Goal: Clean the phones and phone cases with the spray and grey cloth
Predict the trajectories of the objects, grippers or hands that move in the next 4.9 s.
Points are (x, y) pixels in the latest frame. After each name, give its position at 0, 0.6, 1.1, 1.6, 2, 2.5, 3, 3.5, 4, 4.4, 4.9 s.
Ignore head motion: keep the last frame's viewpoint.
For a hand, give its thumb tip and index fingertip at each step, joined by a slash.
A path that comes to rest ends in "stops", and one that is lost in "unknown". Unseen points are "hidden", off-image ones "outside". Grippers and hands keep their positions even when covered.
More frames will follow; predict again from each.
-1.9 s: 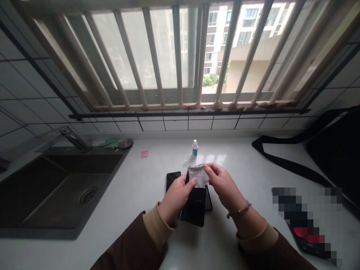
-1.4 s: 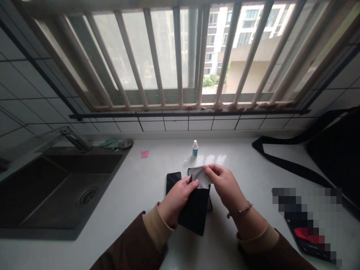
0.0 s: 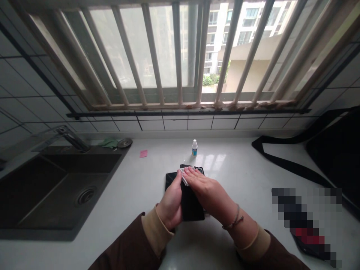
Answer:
grey-backed smartphone with barcode sticker: (191, 197) (174, 180) (191, 196) (172, 178) (182, 185) (188, 190) (166, 174) (184, 187) (197, 195) (196, 220) (190, 190)
grey cleaning cloth: (184, 177) (178, 190) (189, 168) (177, 187) (183, 174) (190, 168) (179, 183) (188, 172) (197, 170) (193, 183) (197, 167)
left hand: (183, 168)/(199, 169) (164, 166)/(181, 166) (185, 170)/(197, 166) (159, 167)/(178, 164) (173, 165)/(189, 163) (182, 168)/(190, 167) (152, 165)/(169, 161) (179, 167)/(188, 167) (191, 173)/(196, 186) (201, 187)/(204, 199) (185, 168)/(191, 178)
right hand: (195, 184)/(179, 174) (177, 213)/(170, 191) (183, 192)/(184, 166) (180, 205)/(171, 187) (184, 191)/(181, 171) (196, 178)/(188, 164) (188, 190)/(176, 181) (195, 180)/(186, 168) (202, 170)/(194, 166) (200, 171)/(188, 179) (203, 168)/(194, 164)

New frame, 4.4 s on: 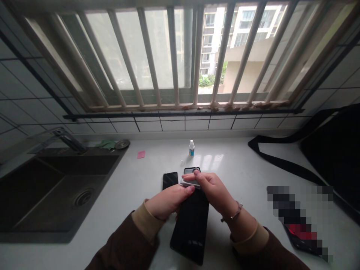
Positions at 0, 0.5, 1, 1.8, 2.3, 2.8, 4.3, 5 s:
grey-backed smartphone with barcode sticker: (191, 219) (186, 190) (170, 175) (159, 170) (168, 173) (167, 177) (162, 171) (162, 172)
grey cleaning cloth: (188, 183) (192, 167) (185, 174) (187, 177) (191, 169) (177, 172) (192, 176) (194, 175)
left hand: (196, 187)/(199, 198) (181, 168)/(187, 178) (158, 162)/(168, 161) (163, 163)/(158, 163) (167, 165)/(169, 165) (166, 169)/(171, 164) (154, 162)/(163, 168) (161, 162)/(167, 168)
right hand: (195, 171)/(184, 179) (199, 167)/(190, 164) (186, 180)/(181, 170) (192, 174)/(187, 167) (199, 169)/(192, 161) (185, 194)/(177, 173) (193, 173)/(191, 173) (198, 173)/(193, 166)

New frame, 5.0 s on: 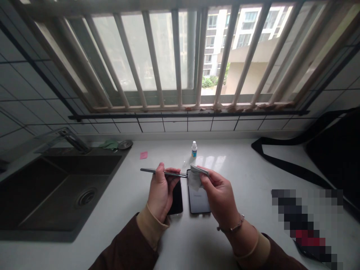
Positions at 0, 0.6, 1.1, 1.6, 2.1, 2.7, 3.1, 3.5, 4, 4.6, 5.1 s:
grey-backed smartphone with barcode sticker: (164, 173) (176, 175) (186, 188) (188, 201) (189, 205) (179, 178) (184, 180) (189, 197) (176, 185) (186, 195) (185, 200)
grey cleaning cloth: (196, 177) (179, 182) (188, 173) (191, 174) (194, 175) (201, 176) (204, 175) (194, 169) (192, 168) (190, 167) (181, 176)
left hand: (163, 163)/(170, 169) (175, 166)/(182, 173) (187, 172)/(191, 171) (198, 189)/(194, 175) (204, 196)/(204, 185) (172, 164)/(183, 163) (168, 163)/(187, 163) (187, 173)/(205, 179) (169, 166)/(185, 166) (184, 169)/(199, 167) (182, 171)/(196, 170)
right hand: (201, 175)/(196, 168) (191, 199)/(175, 190) (190, 189)/(184, 171) (201, 179)/(192, 168) (209, 166)/(193, 168) (201, 170)/(198, 167) (203, 168)/(200, 165) (201, 179)/(191, 164) (188, 201)/(172, 195) (183, 192)/(185, 167) (181, 199)/(179, 173)

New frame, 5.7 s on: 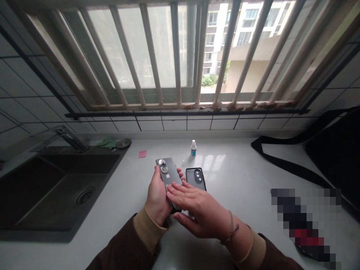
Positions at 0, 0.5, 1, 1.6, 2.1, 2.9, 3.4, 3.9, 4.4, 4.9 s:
grey-backed smartphone with barcode sticker: (170, 180) (169, 182) (161, 177) (181, 185) (187, 190) (180, 188) (181, 189) (188, 184) (201, 184) (200, 186)
grey cleaning cloth: (169, 188) (170, 186) (171, 184) (184, 172) (204, 169) (212, 161) (209, 158) stops
left hand: (160, 166)/(177, 168) (162, 165)/(177, 169) (149, 167)/(168, 163) (174, 165)/(189, 164) (182, 168)/(198, 177) (179, 167)/(190, 171) (180, 167)/(187, 171) (186, 169)/(185, 164) (188, 173)/(187, 169) (195, 184)/(193, 182)
right hand: (177, 219)/(164, 196) (168, 225)/(167, 183) (173, 208)/(167, 187) (182, 191)/(181, 170) (200, 169)/(197, 163) (213, 159)/(214, 156) (214, 158)/(219, 149) (194, 171)/(189, 180) (204, 166)/(199, 176) (205, 170)/(203, 179)

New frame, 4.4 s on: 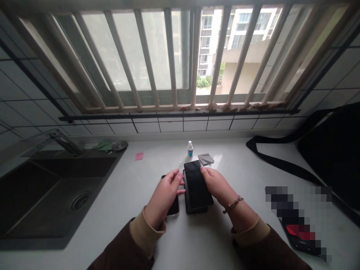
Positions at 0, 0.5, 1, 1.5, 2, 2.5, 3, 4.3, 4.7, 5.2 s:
grey-backed smartphone with barcode sticker: (197, 184) (197, 186) (194, 189) (194, 190) (196, 184) (190, 199) (192, 200) (188, 197) (173, 175) (178, 175)
black phone case: (194, 209) (194, 209) (194, 209) (194, 191) (196, 186) (188, 199) (191, 200) (187, 196) (173, 175) (178, 175)
left hand: (184, 174)/(183, 170) (191, 185)/(189, 183) (192, 185)/(191, 185) (194, 188)/(194, 189) (187, 178)/(186, 174) (181, 172)/(186, 180) (185, 174)/(187, 184) (184, 180)/(189, 180) (153, 163)/(160, 166) (162, 164)/(167, 163)
right hand: (200, 166)/(196, 176) (201, 171)/(200, 180) (200, 176)/(199, 173) (197, 172)/(201, 179) (200, 164)/(197, 165) (195, 167)/(187, 177) (197, 167)/(192, 183) (199, 173)/(191, 181) (194, 172)/(193, 192) (202, 169)/(199, 186)

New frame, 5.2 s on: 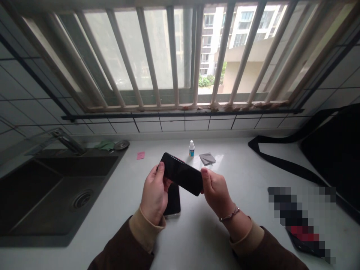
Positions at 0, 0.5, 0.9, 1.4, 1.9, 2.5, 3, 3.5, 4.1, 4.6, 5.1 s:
grey-backed smartphone with barcode sticker: (182, 174) (184, 167) (179, 174) (199, 189) (203, 191) (203, 193) (206, 202) stops
black phone case: (182, 174) (184, 167) (179, 174) (199, 189) (203, 191) (203, 193) (206, 202) stops
black smartphone in clear case: (173, 199) (173, 199) (173, 199) (173, 199) (174, 192) (173, 192) (179, 190) (188, 192) (190, 195) (191, 196) (177, 175)
left hand: (164, 163)/(169, 162) (162, 163)/(166, 161) (163, 163)/(165, 165) (180, 170)/(179, 171) (180, 185)/(168, 173) (177, 186)/(168, 170) (187, 179)/(177, 170) (187, 178)/(184, 171) (184, 172)/(188, 181) (182, 174)/(186, 183) (162, 166)/(168, 167)
right hand: (204, 169)/(201, 186) (193, 173)/(199, 201) (206, 163)/(188, 172) (197, 168)/(195, 180) (203, 170)/(204, 178) (202, 175)/(208, 176) (185, 178)/(186, 178) (190, 173)/(189, 178) (201, 165)/(197, 186) (201, 165)/(197, 182) (195, 171)/(194, 200)

